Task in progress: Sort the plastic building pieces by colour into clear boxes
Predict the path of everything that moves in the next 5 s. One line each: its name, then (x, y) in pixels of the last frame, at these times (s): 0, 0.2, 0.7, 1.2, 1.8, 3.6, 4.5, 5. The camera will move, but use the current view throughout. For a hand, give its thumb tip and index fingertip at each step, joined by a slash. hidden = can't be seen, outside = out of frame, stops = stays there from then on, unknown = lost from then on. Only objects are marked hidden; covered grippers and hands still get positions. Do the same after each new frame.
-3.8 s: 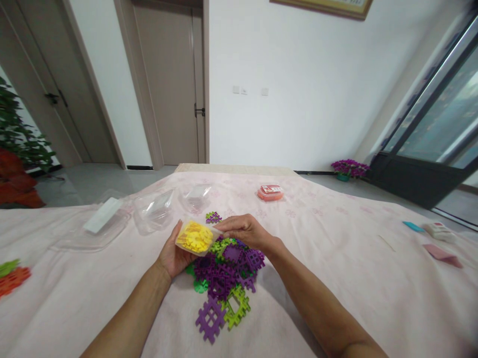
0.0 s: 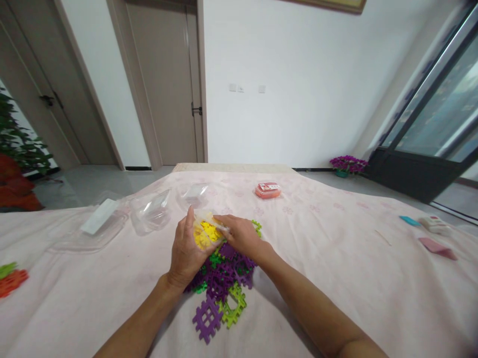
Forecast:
small clear plastic box: (207, 231) (209, 232) (207, 233) (215, 235) (227, 236) (201, 234) (192, 195) (192, 195)
bunch of yellow flower-shaped pieces: (206, 234) (209, 234) (209, 230) (218, 232) (223, 240) stops
left hand: (217, 238)/(190, 208) (216, 240)/(191, 212) (213, 247)/(184, 216) (213, 246)/(220, 226) (219, 235)/(243, 230) (201, 252)/(172, 217) (192, 241)/(189, 226) (193, 243)/(196, 233)
right hand: (222, 230)/(214, 217) (228, 227)/(217, 215) (241, 205)/(235, 201) (250, 207)/(246, 205) (249, 208)/(245, 205) unknown

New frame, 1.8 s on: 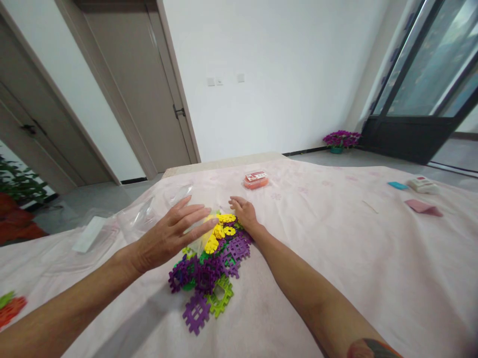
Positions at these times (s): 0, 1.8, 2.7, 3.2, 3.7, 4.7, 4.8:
small clear plastic box: (202, 233) (184, 235) (172, 199) stops
clear box with red and white label: (256, 180) (256, 180) (256, 180) (256, 180) (256, 180) (192, 231) (184, 238)
bunch of orange building pieces: (256, 183) (256, 183) (256, 183) (256, 183) (240, 197) (197, 237) (188, 244)
left hand: (193, 233)/(212, 224) (183, 252)/(150, 223) (178, 242)/(175, 229) (179, 244)/(182, 234) (183, 243)/(187, 236) (165, 236)/(184, 230) (156, 233)/(183, 228)

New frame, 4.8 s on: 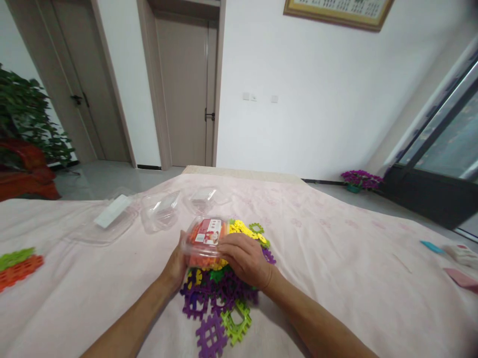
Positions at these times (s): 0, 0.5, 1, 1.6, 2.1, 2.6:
clear box with red and white label: (206, 242) (197, 241) (187, 251) (205, 224) (198, 228) (210, 228)
bunch of orange building pieces: (205, 249) (194, 247) (183, 258) (200, 229) (193, 232) (201, 237)
left hand: (186, 231)/(207, 232) (178, 231)/(200, 231) (189, 244)/(205, 242) (204, 240)/(206, 225) (202, 237)/(201, 231) (204, 237)/(205, 230)
right hand: (226, 253)/(219, 250) (225, 262)/(218, 259) (227, 246)/(219, 237) (221, 247)/(218, 240) (217, 248)/(212, 245) (246, 223)/(240, 228)

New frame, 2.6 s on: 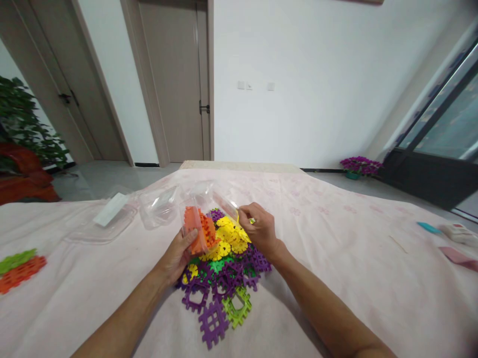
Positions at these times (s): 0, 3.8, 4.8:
bunch of yellow flower-shaped pieces: (228, 239) (228, 239) (182, 238)
clear box with red and white label: (207, 221) (40, 266) (38, 268)
bunch of orange building pieces: (199, 230) (215, 245) (165, 252)
pile of purple and green building pieces: (225, 280) (225, 280) (216, 296)
left hand: (201, 230)/(202, 223) (48, 262)/(34, 247) (146, 260)/(153, 244)
right hand: (242, 214)/(237, 219) (255, 213)/(254, 210) (196, 226)/(188, 225)

